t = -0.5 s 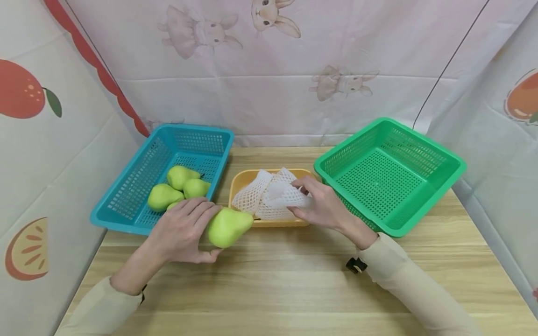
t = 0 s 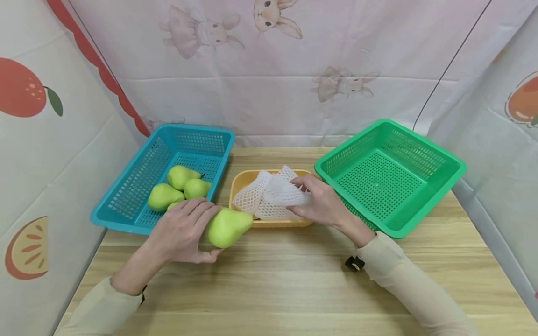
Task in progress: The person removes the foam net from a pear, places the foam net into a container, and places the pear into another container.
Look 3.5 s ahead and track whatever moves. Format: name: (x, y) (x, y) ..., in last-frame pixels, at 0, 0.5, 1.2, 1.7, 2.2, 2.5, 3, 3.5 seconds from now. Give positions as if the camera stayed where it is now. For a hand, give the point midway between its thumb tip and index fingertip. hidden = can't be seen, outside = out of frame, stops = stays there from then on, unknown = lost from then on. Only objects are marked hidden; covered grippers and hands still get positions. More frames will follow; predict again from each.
green pear: (228, 227) (227, 227) (214, 219) (194, 207) (180, 197) (172, 194) (167, 191) (167, 191)
left hand: (216, 226) (215, 226) (202, 218) (182, 205) (168, 197) (164, 197) (158, 194) (159, 194)
right hand: (287, 196) (286, 207) (297, 215) (304, 219) (313, 222) (316, 223) stops

